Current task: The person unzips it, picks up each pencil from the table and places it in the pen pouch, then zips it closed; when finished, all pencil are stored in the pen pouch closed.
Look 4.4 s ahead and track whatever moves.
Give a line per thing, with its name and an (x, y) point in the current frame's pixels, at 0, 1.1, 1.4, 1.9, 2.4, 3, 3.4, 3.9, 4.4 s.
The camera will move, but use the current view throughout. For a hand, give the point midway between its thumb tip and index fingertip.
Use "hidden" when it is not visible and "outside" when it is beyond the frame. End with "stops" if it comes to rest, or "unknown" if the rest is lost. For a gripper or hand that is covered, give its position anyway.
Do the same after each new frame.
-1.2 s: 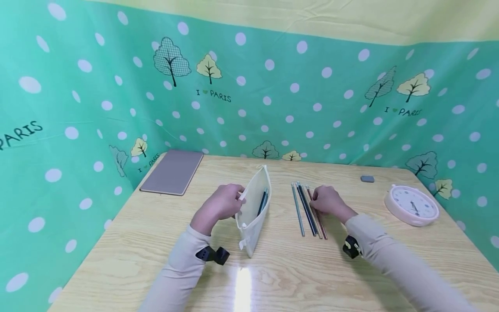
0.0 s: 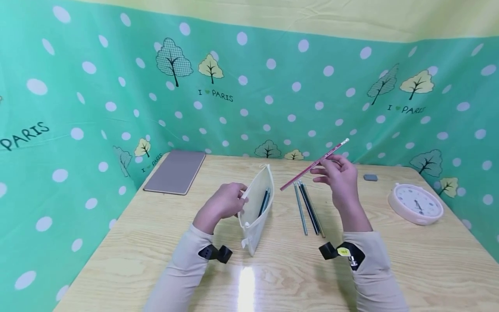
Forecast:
red pencil: (314, 165) (277, 187) (273, 191) (270, 193) (270, 194) (271, 199) (263, 204) stops
right hand: (320, 158) (280, 180) (273, 187) (270, 190) (268, 195) (273, 189) (276, 189) (308, 197) (311, 204)

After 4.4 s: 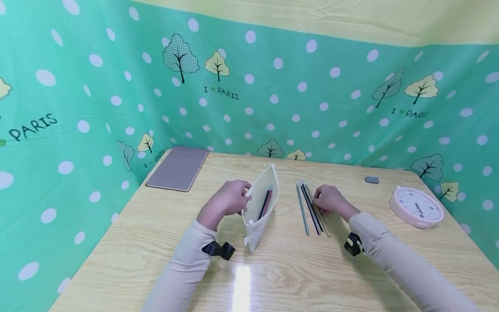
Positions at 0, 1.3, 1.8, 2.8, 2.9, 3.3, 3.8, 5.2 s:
yellow pencil: (319, 213) (323, 177) (304, 176) (291, 188) (290, 189) (282, 194) (280, 196) hidden
right hand: (313, 205) (307, 167) (290, 174) (274, 188) (273, 189) (269, 195) (267, 198) (310, 195)

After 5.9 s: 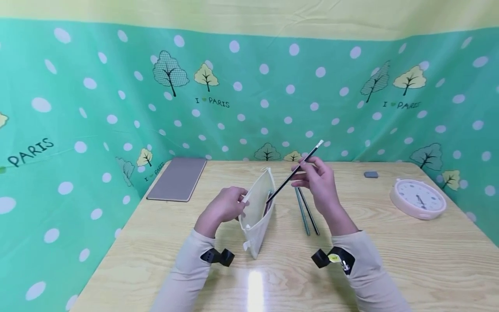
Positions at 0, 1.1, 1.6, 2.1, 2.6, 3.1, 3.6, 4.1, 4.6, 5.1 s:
black striped pencil: (294, 172) (273, 192) (272, 193) (272, 194) (270, 197) (268, 199) hidden hidden hidden hidden
dark blue pencil: (309, 212) (309, 212) (309, 212) (309, 212) (309, 212) (309, 212) (309, 212) (309, 212) (315, 214) (318, 193)
right hand: (296, 164) (281, 178) (277, 181) (277, 183) (269, 193) (268, 195) (278, 187) (292, 183) (306, 201) (306, 181)

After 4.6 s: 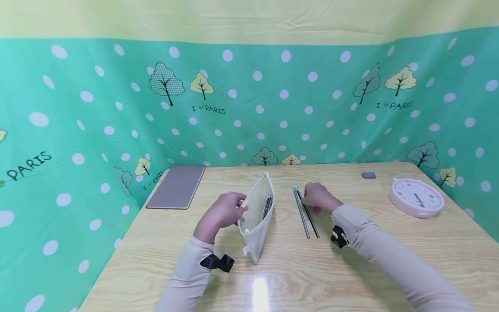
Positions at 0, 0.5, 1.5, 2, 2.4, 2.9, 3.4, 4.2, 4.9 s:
dark blue pencil: (308, 214) (307, 192) (284, 183) (266, 194) (264, 196) (261, 196) (263, 197) (260, 202) hidden
right hand: (304, 203) (303, 183) (292, 169) (275, 178) (269, 184) (268, 187) (263, 195) (260, 205) (292, 189)

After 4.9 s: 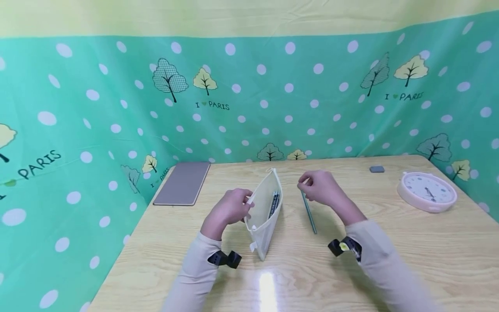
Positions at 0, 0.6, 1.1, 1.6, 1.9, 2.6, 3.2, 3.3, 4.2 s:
light blue pencil: (309, 211) (310, 208) (312, 207) (287, 173) (277, 187) (270, 196) (273, 207) (273, 208) hidden
right hand: (298, 186) (308, 199) (304, 191) (298, 152) (286, 162) (270, 184) (272, 193) (272, 194) (270, 173)

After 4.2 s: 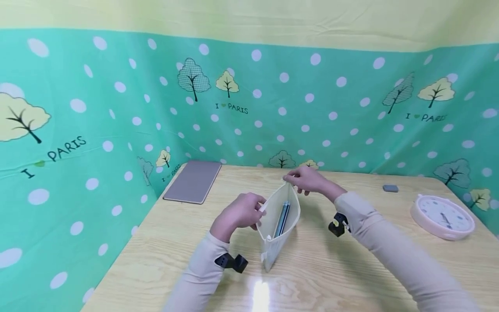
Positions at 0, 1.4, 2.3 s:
translucent white zip pen pouch: (278, 224) (288, 246) hidden
left hand: (264, 212) (257, 202) unknown
right hand: (284, 180) (269, 209) unknown

